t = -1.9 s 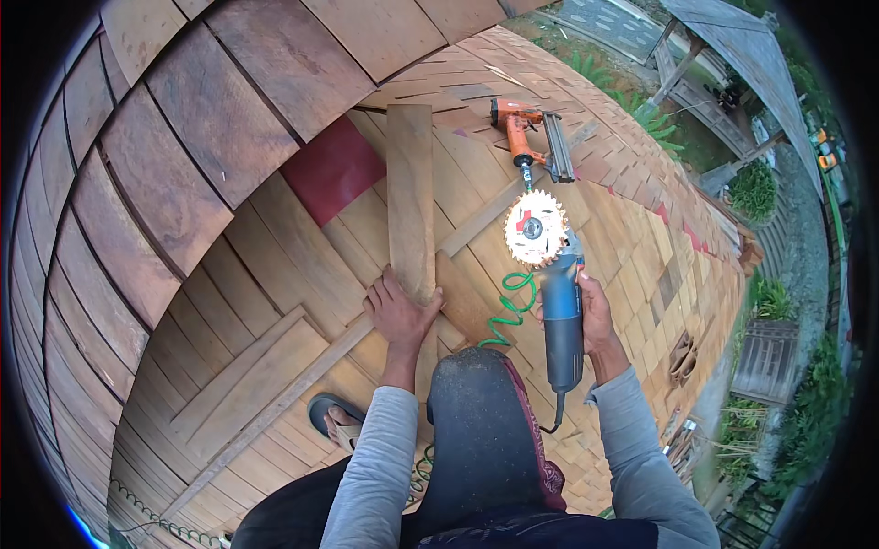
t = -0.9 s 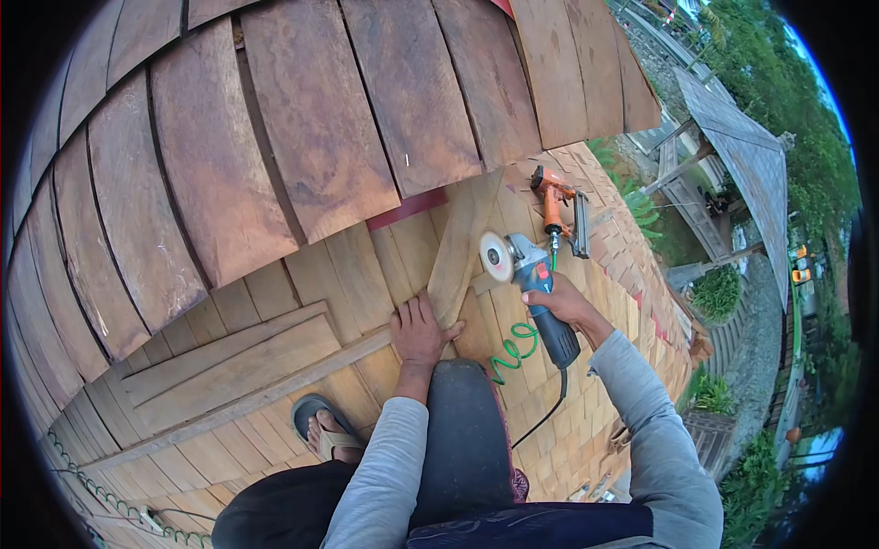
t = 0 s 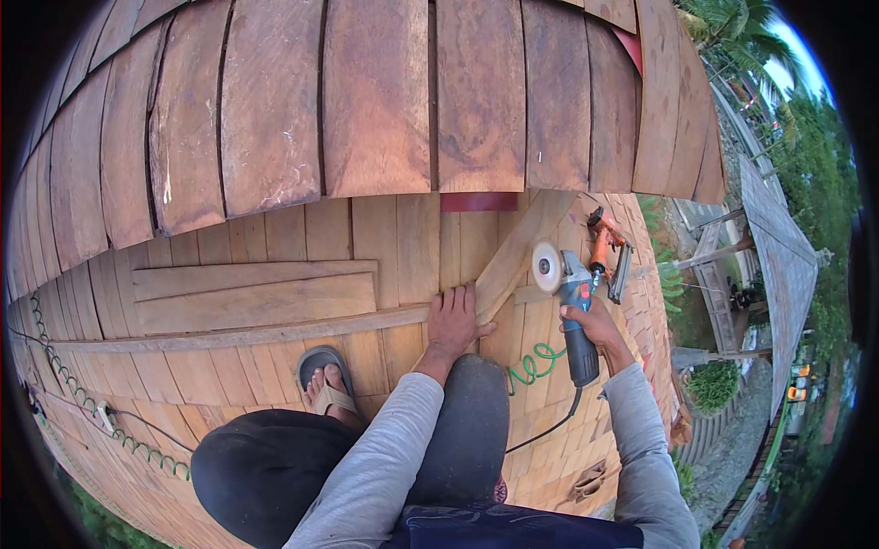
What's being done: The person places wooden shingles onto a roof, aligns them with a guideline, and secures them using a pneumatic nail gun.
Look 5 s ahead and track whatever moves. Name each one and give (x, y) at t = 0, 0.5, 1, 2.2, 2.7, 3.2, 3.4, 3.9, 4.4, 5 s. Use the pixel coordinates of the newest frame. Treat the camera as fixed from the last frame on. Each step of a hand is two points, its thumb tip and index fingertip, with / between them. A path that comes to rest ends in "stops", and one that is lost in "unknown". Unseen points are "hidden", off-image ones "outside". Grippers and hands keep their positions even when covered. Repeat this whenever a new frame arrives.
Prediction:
blue angle grinder with saw blade: (574, 305) (575, 299) (572, 281) (591, 265) (591, 260) (591, 270) (574, 263) (584, 359) (557, 405) (568, 422)
long light wooden shingle: (514, 261) (513, 260) (501, 255) (513, 268) (517, 263) (520, 269) (500, 263) (502, 272) (466, 257) (452, 226)
left hand: (493, 328)/(468, 281) (492, 328)/(467, 281) (491, 323)/(466, 276) (507, 326)/(484, 276) (509, 325)/(485, 273) (504, 325)/(483, 278) (496, 324)/(470, 280) (492, 323)/(465, 280) (495, 171)/(467, 126) (474, 151)/(445, 120)
right hand: (563, 309)/(567, 303) (563, 302)/(567, 296) (564, 285)/(569, 280) (585, 257)/(589, 254) (586, 252)/(590, 249) (592, 254)/(591, 254) (594, 246)/(574, 260) (608, 354)/(568, 343) (581, 403)/(542, 379) (588, 427)/(552, 399)

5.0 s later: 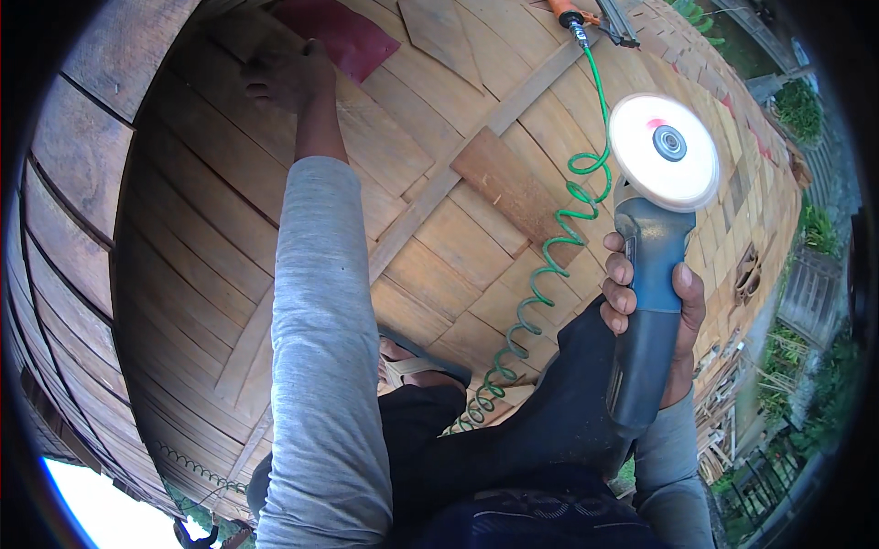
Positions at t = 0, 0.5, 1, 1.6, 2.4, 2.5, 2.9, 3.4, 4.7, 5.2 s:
blue angle grinder with saw blade: (654, 264) (641, 258) (640, 257) (641, 257) (649, 261) (644, 261) (643, 256) (647, 219) (648, 240) (635, 232)
long brown wooden shingle: (247, 336) (247, 336) (247, 336) (247, 336) (247, 336) (247, 336) (247, 336) (247, 336) (281, 305) (267, 307)
short angled wooden shingle offcut: (442, 38) (442, 38) (442, 38) (442, 38) (475, 24) (475, 20) (446, 25) (247, 337) (263, 382) (263, 382)
left hand: (311, 45)/(257, 59) (317, 45)/(257, 61) (320, 48)/(269, 64) (311, 49)/(270, 61) (493, 38)/(476, 8) (496, 34)/(479, 3) (484, 52)/(464, 14) (263, 352)/(246, 310) (227, 343)/(217, 337) (232, 337)/(221, 330)
right hand: (690, 259)/(612, 233) (676, 256)/(598, 235) (673, 255)/(599, 236) (673, 255)/(601, 236) (685, 258)/(611, 239) (681, 256)/(605, 240) (678, 246)/(605, 232) (675, 209)/(608, 203) (668, 225)/(607, 218) (657, 222)/(600, 215)

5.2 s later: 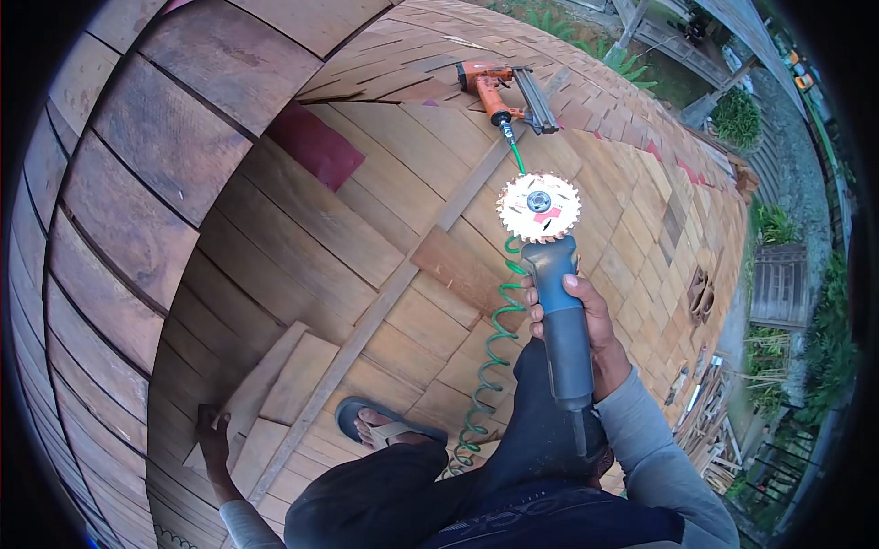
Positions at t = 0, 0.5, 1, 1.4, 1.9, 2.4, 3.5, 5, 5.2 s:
blue angle grinder with saw blade: (555, 285) (556, 292) (559, 314) (565, 321) (561, 325) (558, 322) (567, 330) stops
long brown wooden shingle: (255, 388) (286, 295) (338, 176) (349, 176) (350, 180) (339, 168) stops
left hand: (223, 416)/(212, 409) (207, 271)/(199, 277) (292, 106)/(287, 107) (310, 113)/(303, 115) (348, 124)/(336, 114) (416, 190)/(397, 182) (419, 185)/(395, 179) (418, 200)/(391, 182) (418, 202)/(392, 184)
right hand: (569, 274)/(527, 279) (575, 286)/(526, 288) (578, 312)/(523, 308) (588, 331)/(531, 322) (582, 334)/(527, 323) (579, 335)/(525, 325) (589, 344)/(533, 327) (580, 352)/(527, 329) (582, 348)/(530, 328)

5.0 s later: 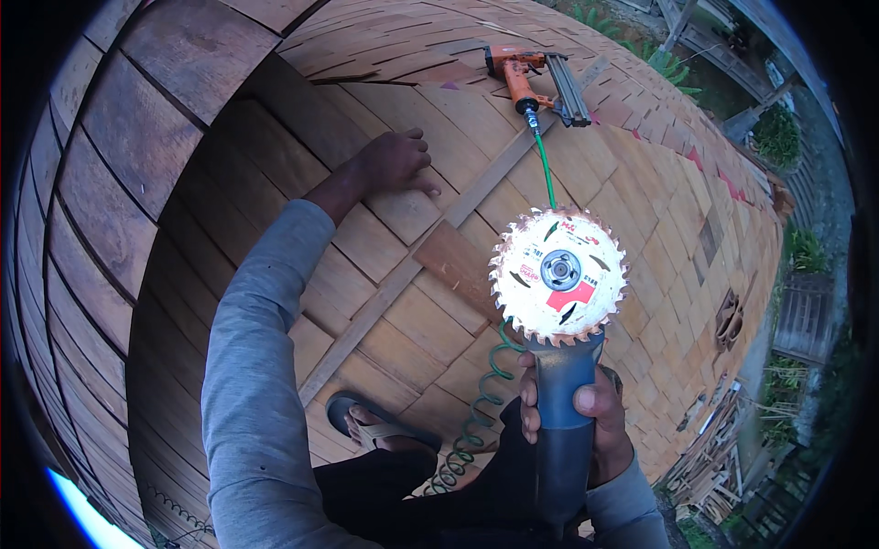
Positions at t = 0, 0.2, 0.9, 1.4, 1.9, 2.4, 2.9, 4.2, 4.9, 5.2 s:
blue angle grinder with saw blade: (566, 371) (567, 366) (563, 367) (564, 373) (559, 360) (555, 364) (573, 365) (557, 260) (515, 201) (495, 181)
long brown wooden shingle: (350, 151) (346, 150) (346, 158) (328, 157) (357, 162) (351, 156) (362, 162) (361, 176) (382, 184) (388, 186)
left hand: (436, 190)/(409, 168) (435, 191)/(409, 170) (273, 107)/(261, 99) (265, 110)/(256, 96) (308, 109)/(296, 96) (362, 131)/(305, 122) (362, 117)/(329, 98) (437, 241)/(383, 223) (446, 240)/(384, 228) (450, 241)/(396, 238)
right hand: (582, 396)/(530, 353) (585, 391)/(533, 353) (583, 394)/(528, 359) (585, 398)/(530, 361) (578, 383)/(528, 350) (575, 386)/(521, 362) (592, 380)/(541, 349) (595, 228)/(535, 244) (536, 155)/(504, 200) (483, 202)/(485, 177)

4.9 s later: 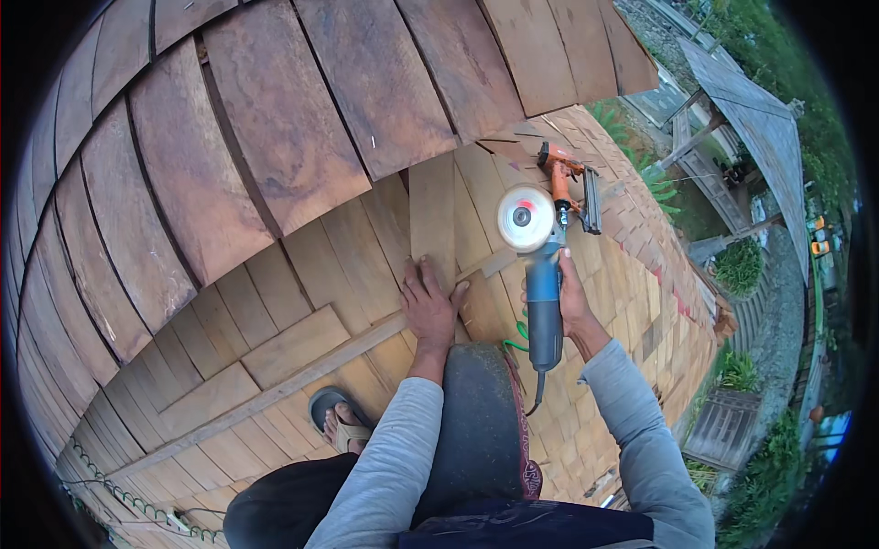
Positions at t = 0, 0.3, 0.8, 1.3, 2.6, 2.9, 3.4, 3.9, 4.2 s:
blue angle grinder with saw blade: (540, 274) (532, 255) (525, 258) (524, 254) (528, 251) (523, 240) (523, 238) (521, 227) (518, 226)
left hand: (465, 284)/(422, 257) (467, 286)/(424, 268) (444, 278)/(431, 274) (445, 277)/(432, 273) (451, 278)/(438, 270) stops
right hand: (567, 248)/(531, 270) (521, 268)/(523, 249) (513, 271)/(514, 253) (512, 267)/(515, 251) (516, 263)/(520, 251) (510, 252)/(515, 241) (512, 254)/(514, 236) (509, 244)/(510, 226) (507, 241)/(508, 225)

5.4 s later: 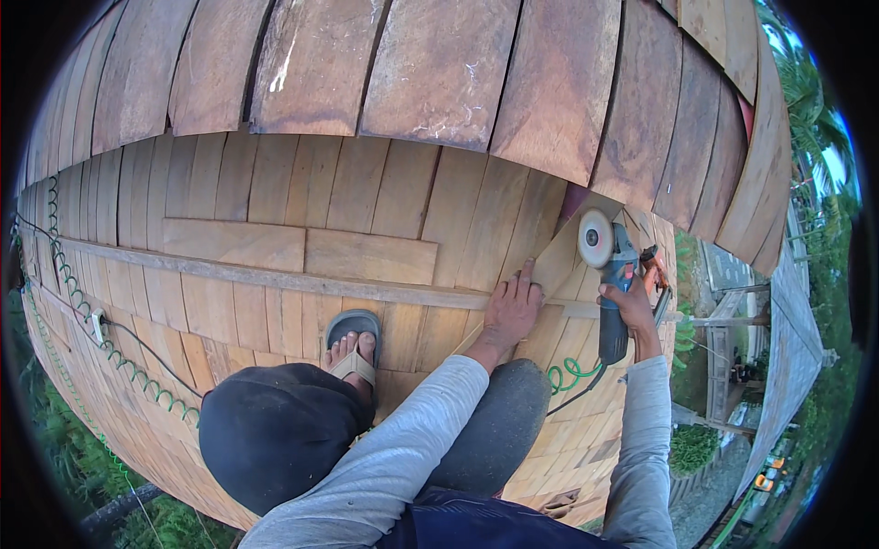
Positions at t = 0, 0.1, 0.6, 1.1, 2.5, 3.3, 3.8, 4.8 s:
blue angle grinder with saw blade: (614, 281) (614, 280) (616, 275) (616, 274) (631, 346) (603, 431) (602, 450) (612, 430)
long brown wooden shingle: (556, 261) (558, 260) (558, 259) (555, 265) (508, 241) (426, 147) (460, 173) (460, 173)
pointed wooden shingle offcut: hidden hidden hidden hidden (559, 244) (559, 244) (584, 202) (311, 152)
left hand: (539, 296)/(529, 289) (540, 297)/(529, 290) (540, 297)/(530, 289) (540, 297)/(530, 289) (531, 293)/(524, 283) (461, 92)/(453, 75) (591, 221)/(595, 180) (272, 188)/(318, 161)
right hand: (602, 286)/(608, 276) (602, 285)/(608, 277) (604, 278)/(611, 267) (604, 278)/(610, 268) (654, 347)/(627, 328) (619, 444)/(604, 408) (618, 459)/(606, 424) (625, 442)/(613, 407)

